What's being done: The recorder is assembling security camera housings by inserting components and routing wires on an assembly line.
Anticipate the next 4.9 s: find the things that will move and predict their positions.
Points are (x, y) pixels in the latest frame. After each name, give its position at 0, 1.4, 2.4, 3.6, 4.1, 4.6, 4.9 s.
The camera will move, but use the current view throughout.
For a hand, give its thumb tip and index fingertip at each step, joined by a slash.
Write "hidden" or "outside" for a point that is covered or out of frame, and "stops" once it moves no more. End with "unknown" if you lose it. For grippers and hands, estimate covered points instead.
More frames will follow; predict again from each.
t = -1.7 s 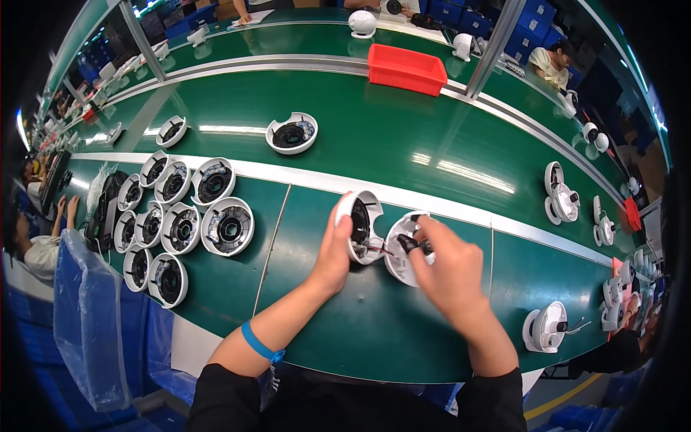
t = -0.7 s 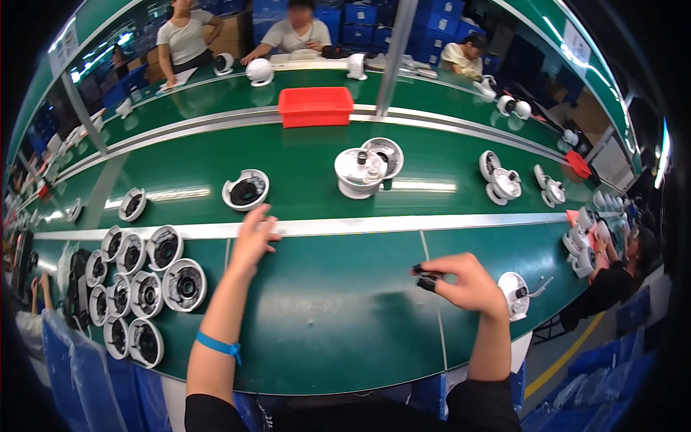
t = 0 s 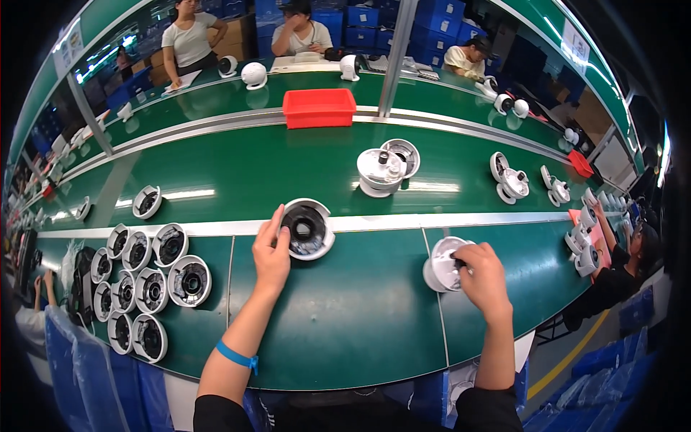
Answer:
white camera cover with black insert: (306, 229) (266, 232) (261, 233) (255, 225) (274, 222) (280, 220) (285, 221)
white camera body with lens: (448, 265) (344, 240) stops
left hand: (284, 228)/(279, 207) (257, 232)/(270, 216) (267, 248)/(268, 217) (255, 234)/(257, 212) (272, 231)/(275, 210) (280, 227)/(280, 208) (290, 230)/(285, 209)
right hand: (467, 267)/(459, 257) (290, 254)/(283, 243) (278, 244)/(278, 241) (273, 249)/(269, 243) (288, 246)/(287, 240) (294, 244)/(293, 238) (296, 242)/(295, 238)

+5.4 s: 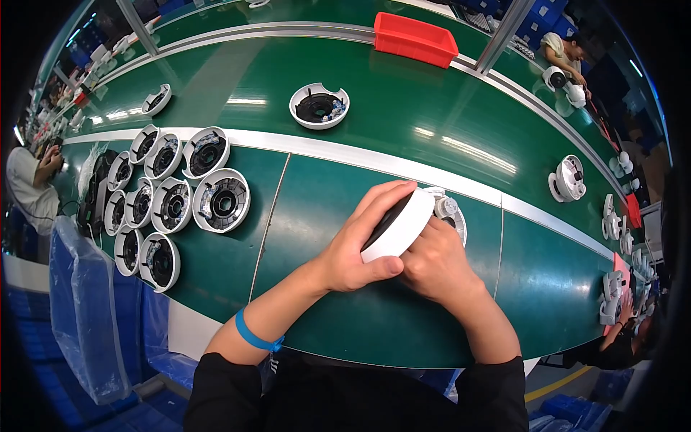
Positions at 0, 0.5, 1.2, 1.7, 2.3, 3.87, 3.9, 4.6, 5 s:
white camera cover with black insert: (398, 225) (377, 197) (418, 233) (443, 246) (443, 259) (402, 83) stops
white camera cover with black insert: (320, 107) (320, 107) (320, 107) (320, 107) (320, 107) (521, 189) (532, 192) (494, 337) (451, 374)
white camera body with lens: hidden hidden hidden hidden hidden hidden hidden outside (511, 414)
left hand: (402, 271)/(407, 182) (353, 177)/(385, 163) (417, 220)/(424, 192) (451, 251)/(446, 206) (440, 244)/(442, 211) (391, 377)/(381, 313) (406, 384)/(396, 321) (539, 396)/(564, 364) (519, 413)/(536, 388)
right hand: (396, 255)/(389, 242) (427, 230)/(420, 206) (430, 263)/(426, 249) (447, 286)/(448, 280) (482, 301)/(492, 282) (521, 318)/(545, 269) (531, 319)/(554, 270) (581, 415)/(586, 407) (518, 416)/(518, 415)

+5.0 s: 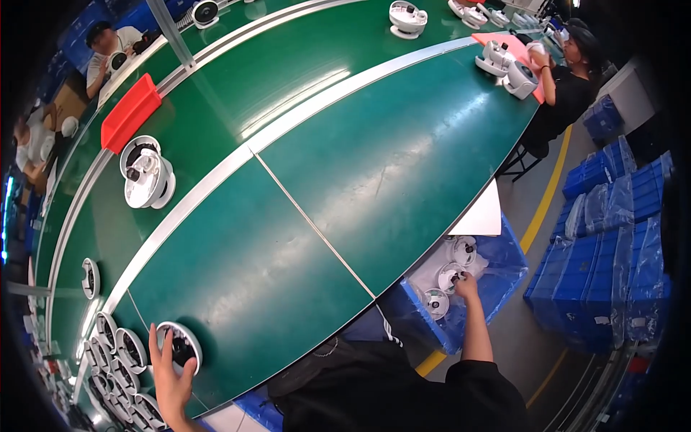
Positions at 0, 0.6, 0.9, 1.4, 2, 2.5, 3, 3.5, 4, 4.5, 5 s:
white camera cover with black insert: (178, 349) (133, 388) (125, 387) stops
white camera cover with black insert: (91, 279) (91, 279) (91, 279) (91, 279) (91, 279) (104, 258) (150, 268) (156, 286) (162, 283) (170, 280) (170, 277)
white camera body with lens: (450, 279) (409, 300) (379, 342) (270, 227) (257, 150) stops
white camera body with lens: (435, 303) (435, 303) (435, 303) (435, 303) (435, 303) (387, 340) (356, 231) (351, 166) stops
white camera body with lens: (464, 251) (464, 251) (464, 251) (464, 251) (464, 251) (464, 251) (464, 251) (464, 251) (415, 278) (398, 327) (291, 232)
left hand: (189, 367)/(168, 333) (108, 390)/(101, 376) (89, 394)/(85, 386) (96, 378)/(89, 361) (79, 292)/(83, 284) (85, 292)/(87, 291) (110, 315)/(103, 304) (113, 304)/(98, 288) (118, 298)/(105, 281) (110, 303)/(98, 286) (107, 309)/(95, 292)
right hand: (455, 278)/(459, 273) (403, 305)/(406, 306) (346, 366)/(349, 359) (140, 317)/(132, 302) (359, 341)/(365, 331) (368, 349)/(373, 340) (292, 281)/(291, 257) (440, 290)/(450, 289) (407, 285)/(412, 276) (379, 344)/(382, 332) (220, 288)/(209, 257)

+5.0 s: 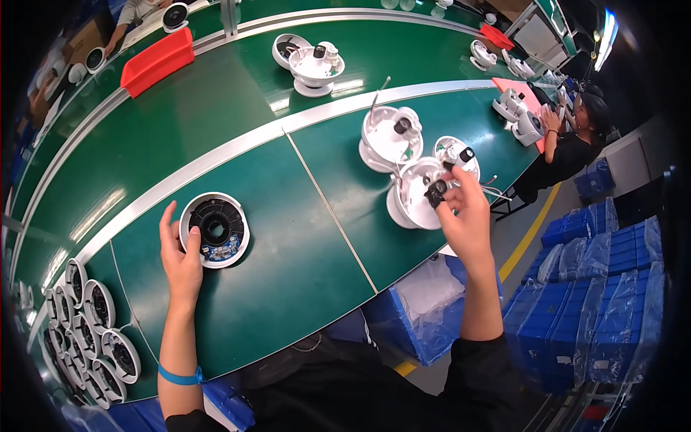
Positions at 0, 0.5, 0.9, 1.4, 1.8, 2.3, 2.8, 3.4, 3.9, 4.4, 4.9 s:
white camera cover with black insert: (214, 230) (194, 246) (179, 240) (181, 212) (198, 192) (190, 205) (159, 199) (165, 209) (167, 209) (177, 214) (187, 213)
white camera body with lens: (419, 194) (404, 180) stops
white camera body with lens: hidden hidden hidden (455, 319) (513, 347) (261, 337) (65, 206) (82, 213) stops
left hand: (193, 229)/(175, 203) (214, 218)/(198, 192) (232, 220)/(216, 196) (240, 254)/(222, 225) (249, 296)/(225, 264) (108, 281)/(124, 260) (35, 252)/(48, 225) (32, 252)/(46, 224) (32, 259)/(46, 230) (36, 274)/(51, 224) (49, 278)/(54, 226)
right hand: (446, 202)/(452, 175) (441, 263)/(444, 259) (432, 244)/(438, 237) (467, 313)/(471, 311) (527, 357)/(535, 347) (273, 350)/(267, 315) (52, 227)/(47, 199) (71, 205)/(66, 202) (67, 246)/(65, 244) (77, 265)/(70, 259) (80, 256)/(76, 254)

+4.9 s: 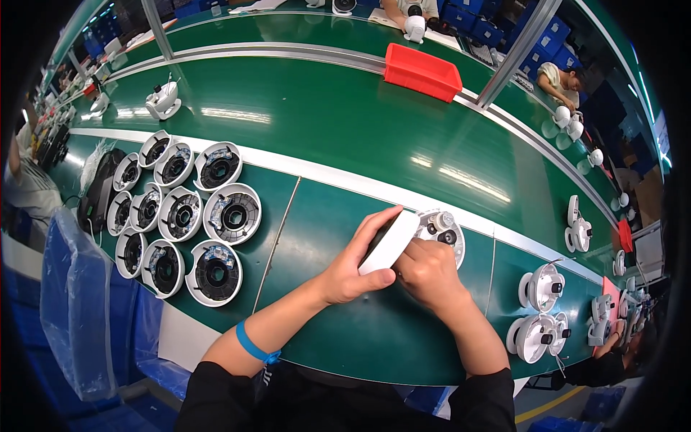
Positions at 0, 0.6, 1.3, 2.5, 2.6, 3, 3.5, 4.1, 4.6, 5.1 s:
white camera cover with black insert: (390, 244) (375, 233) (378, 236) (384, 240) (385, 241) (383, 244) (397, 252) (395, 254) (400, 252) (378, 243)
white camera body with lens: (438, 239) (438, 239) (438, 239) (438, 239) (438, 239) (438, 239) (438, 239) (438, 239) (438, 239) (439, 278)
left hand: (394, 276)/(393, 203) (356, 216)/(385, 208) (344, 209)/(386, 214) (388, 256)/(378, 202) (385, 255)/(377, 200) (357, 220)/(381, 201) (396, 248)/(400, 211) (395, 246)/(399, 212) (409, 271)/(399, 216) (388, 237)/(375, 206)
right hand: (398, 263)/(395, 256) (409, 284)/(394, 275) (397, 278)/(392, 271) (391, 281)/(391, 268) (393, 279)/(392, 266) (421, 256)/(413, 241) (409, 283)/(401, 272) (400, 290)/(402, 278) (404, 287)/(408, 286) (455, 293)/(450, 264)

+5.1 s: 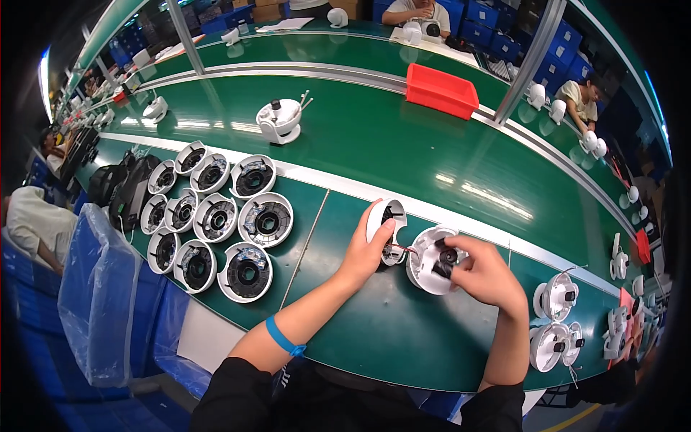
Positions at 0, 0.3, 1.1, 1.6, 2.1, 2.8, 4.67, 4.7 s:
white camera cover with black insert: (245, 272) (245, 272) (244, 286) (243, 281) (281, 304) (384, 241) (356, 222) (356, 222)
white camera cover with black insert: (387, 230) (391, 203) (505, 168) stops
white camera body with lens: (436, 259) (432, 236) (512, 200) stops
white camera body with lens: (280, 121) (280, 121) (280, 121) (270, 117) (298, 127) (458, 220) (363, 190) (363, 190)
left hand: (392, 221)/(384, 201) (379, 228)/(354, 196) (200, 320)/(188, 316) (174, 293)/(145, 268) (204, 310)/(195, 279) (376, 267)/(389, 257) (288, 180)/(317, 179) (288, 180)/(317, 180)
right hand: (448, 268)/(443, 245) (447, 223)/(439, 212) (327, 140)/(319, 139) (275, 101)/(280, 104) (322, 109)/(314, 105) (496, 233)/(488, 213) (345, 216)/(343, 204) (345, 215)/(342, 202)

